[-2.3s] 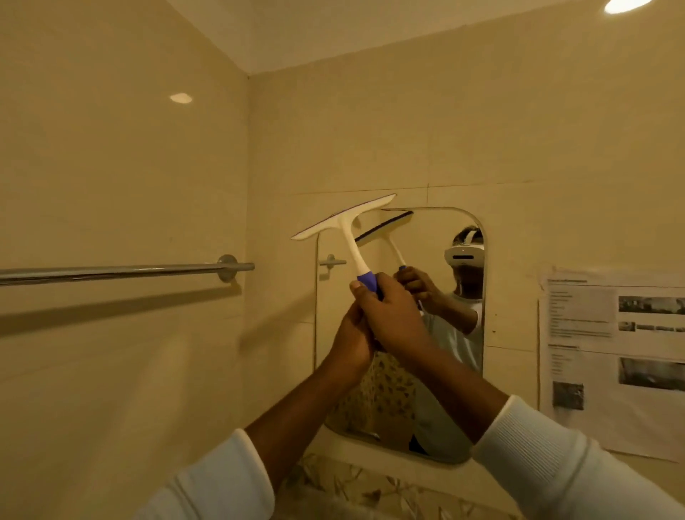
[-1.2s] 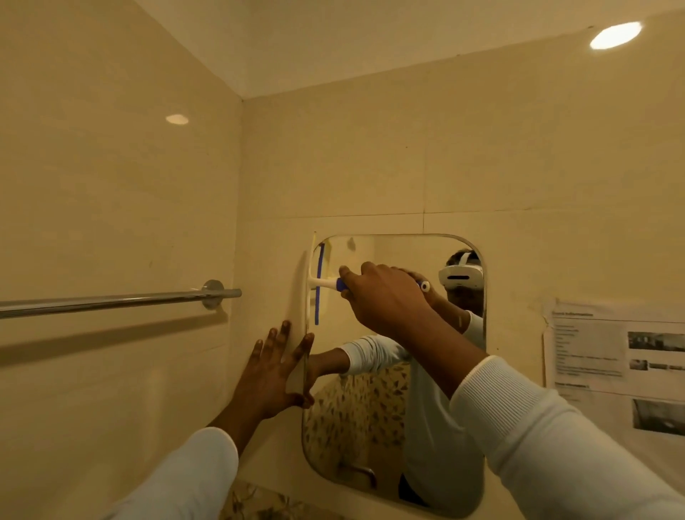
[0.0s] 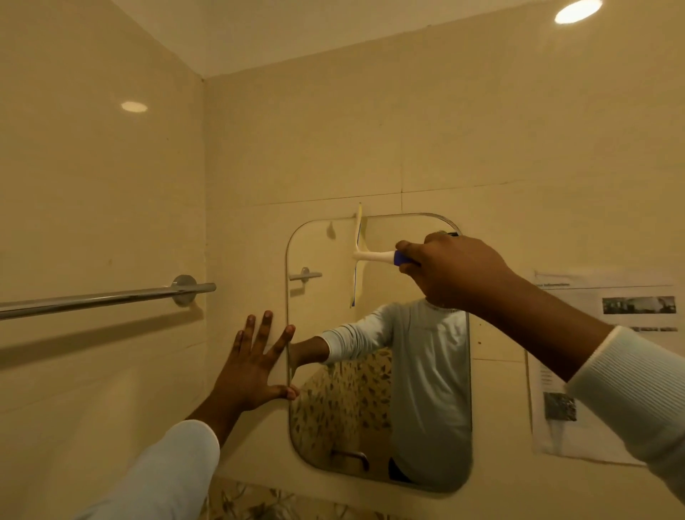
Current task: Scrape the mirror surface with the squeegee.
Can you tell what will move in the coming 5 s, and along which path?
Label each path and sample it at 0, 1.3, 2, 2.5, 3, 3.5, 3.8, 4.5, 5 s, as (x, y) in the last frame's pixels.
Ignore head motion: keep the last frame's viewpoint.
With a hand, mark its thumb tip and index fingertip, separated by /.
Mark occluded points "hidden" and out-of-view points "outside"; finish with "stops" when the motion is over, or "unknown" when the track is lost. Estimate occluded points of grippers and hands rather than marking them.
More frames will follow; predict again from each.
white squeegee with blue handle: (381, 256) (492, 286) (315, 331) (314, 334) (310, 337) (325, 337) (358, 337) (477, 347) (484, 354)
right hand: (401, 261)/(398, 240) (533, 310)/(521, 270) (334, 338)/(327, 312) (333, 344)/(327, 317) (327, 348)/(323, 320) (344, 347)/(337, 320) (383, 349)/(374, 322) (511, 374)/(492, 334) (529, 392)/(517, 349)

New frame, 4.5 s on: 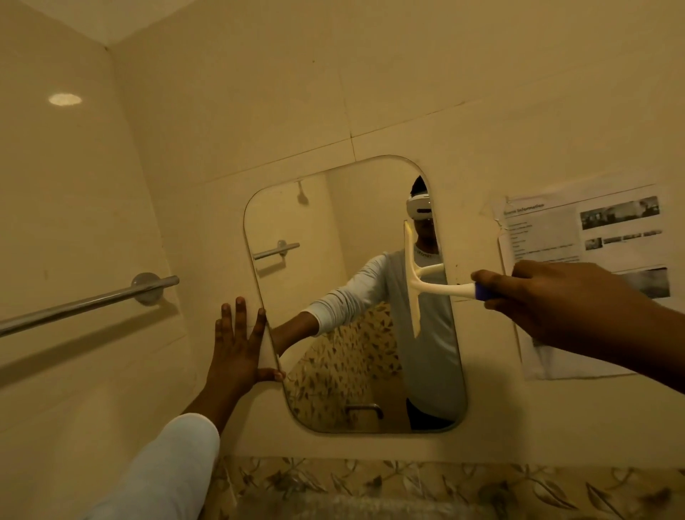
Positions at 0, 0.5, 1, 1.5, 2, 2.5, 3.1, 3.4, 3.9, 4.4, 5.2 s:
white squeegee with blue handle: (452, 291) (459, 296) (305, 379) (299, 372) (348, 371) (433, 357) (491, 362) (476, 374) (321, 431) (326, 431) (461, 432)
right hand: (488, 312)/(466, 274) (508, 328)/(492, 285) (341, 417)/(328, 388) (322, 380)/(310, 350) (379, 389)/(357, 348) (499, 415)/(471, 361) (563, 423)/(538, 365) (524, 403)/(513, 366) (356, 472)/(344, 437) (368, 480)/(355, 441) (533, 508)/(499, 443)

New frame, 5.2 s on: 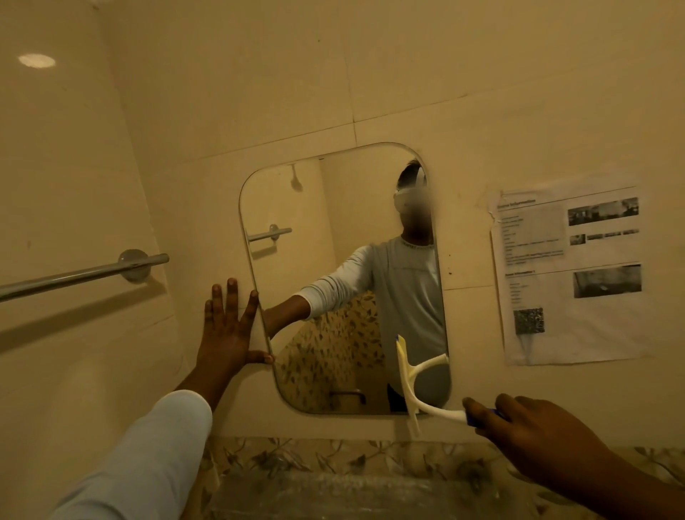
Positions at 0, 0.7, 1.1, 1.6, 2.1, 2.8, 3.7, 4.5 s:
white squeegee with blue handle: (445, 413) (489, 406) (349, 314) (260, 227) (311, 201) (434, 200) (377, 202) (388, 231)
right hand: (508, 480)/(480, 422) (538, 440)/(520, 395) (396, 343)/(375, 300) (287, 233)/(265, 204) (337, 210)/(326, 185) (466, 224)/(461, 192) (364, 226)/(360, 233) (382, 255)/(376, 268)

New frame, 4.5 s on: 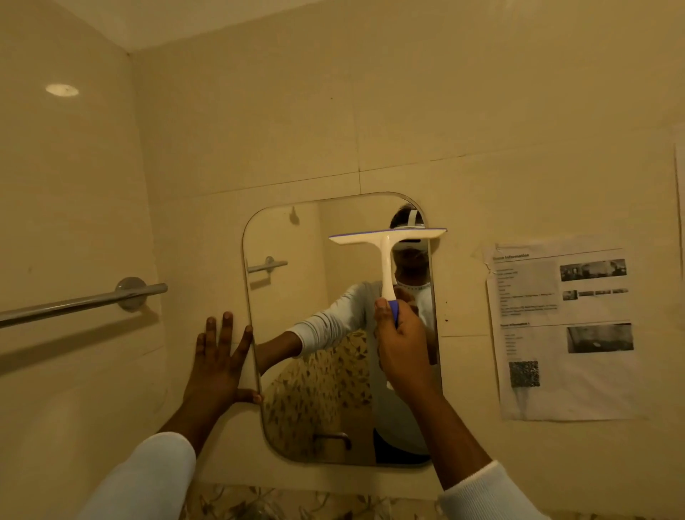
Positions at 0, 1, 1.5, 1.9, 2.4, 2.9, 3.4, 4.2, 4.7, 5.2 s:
white squeegee with blue handle: (387, 277) (414, 413) (383, 355) (357, 305) (322, 238) (322, 298) (330, 385) (319, 362) (311, 343) (269, 262)
right hand: (381, 300)/(375, 311) (401, 442)/(396, 454) unknown

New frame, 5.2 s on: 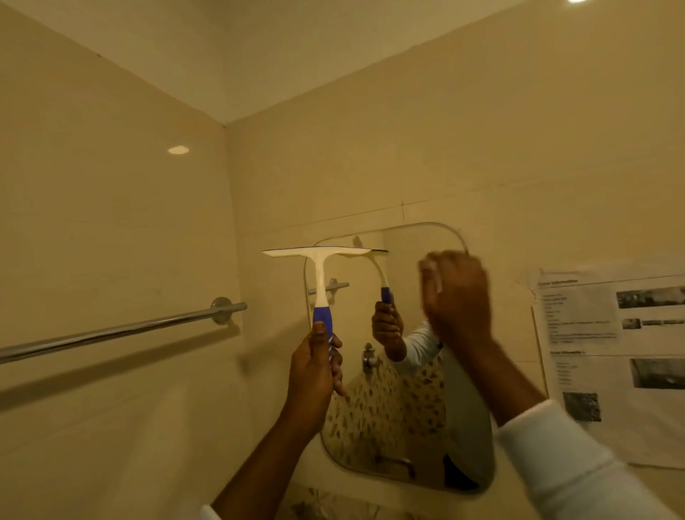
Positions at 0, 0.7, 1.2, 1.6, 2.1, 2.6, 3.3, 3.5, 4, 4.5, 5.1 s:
white squeegee with blue handle: (321, 287) (326, 287) (323, 308) (325, 363) (331, 426) (332, 478) (358, 272) (353, 273) (360, 310) (364, 372) (374, 435)
left hand: (319, 323)/(338, 346) (323, 309)/(339, 341) (320, 331)/(336, 366) (323, 391)/(339, 428) (325, 460)/(344, 502) (325, 514)/outside (353, 294)/(369, 331) (349, 292)/(365, 328) (357, 336)/(372, 375) (363, 401)/(377, 442) (371, 470)/(387, 513)
right hand: (425, 265)/(427, 266) (479, 253)/(495, 207) stops

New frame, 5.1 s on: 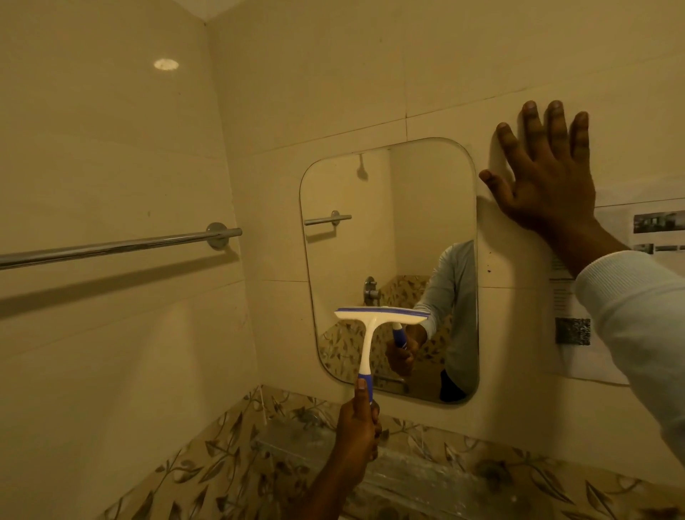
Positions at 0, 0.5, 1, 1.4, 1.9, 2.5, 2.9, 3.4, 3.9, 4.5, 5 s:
white squeegee with blue handle: (366, 353) (371, 396) (372, 433) (335, 328) (313, 165) (318, 190) (320, 194) (318, 198) (316, 212) (315, 276) (314, 342)
left hand: (361, 382)/(374, 417) (367, 423)/(378, 464) (370, 456)/(380, 487) (347, 363)/(366, 385) (305, 186)/(331, 216) (314, 212)/(330, 234) (317, 218)/(335, 235) (314, 221)/(332, 240) (314, 234)/(328, 254) (313, 297)/(327, 320) (308, 366)/(320, 390)

